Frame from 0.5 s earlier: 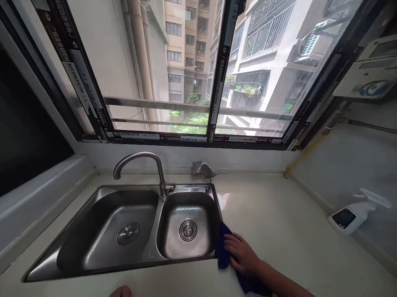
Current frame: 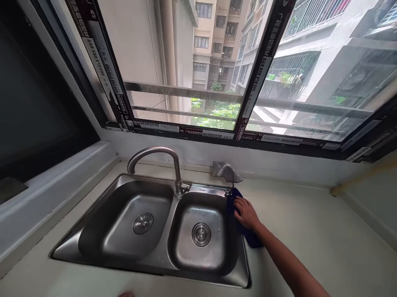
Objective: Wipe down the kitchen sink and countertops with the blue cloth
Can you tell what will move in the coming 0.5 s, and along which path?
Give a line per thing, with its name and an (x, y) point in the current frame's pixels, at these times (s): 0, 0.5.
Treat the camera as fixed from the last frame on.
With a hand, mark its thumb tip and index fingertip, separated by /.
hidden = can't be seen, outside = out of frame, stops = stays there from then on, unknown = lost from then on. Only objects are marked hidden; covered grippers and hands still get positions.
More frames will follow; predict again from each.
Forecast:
right hand: (236, 211)/(232, 205) (235, 221)/(232, 213)

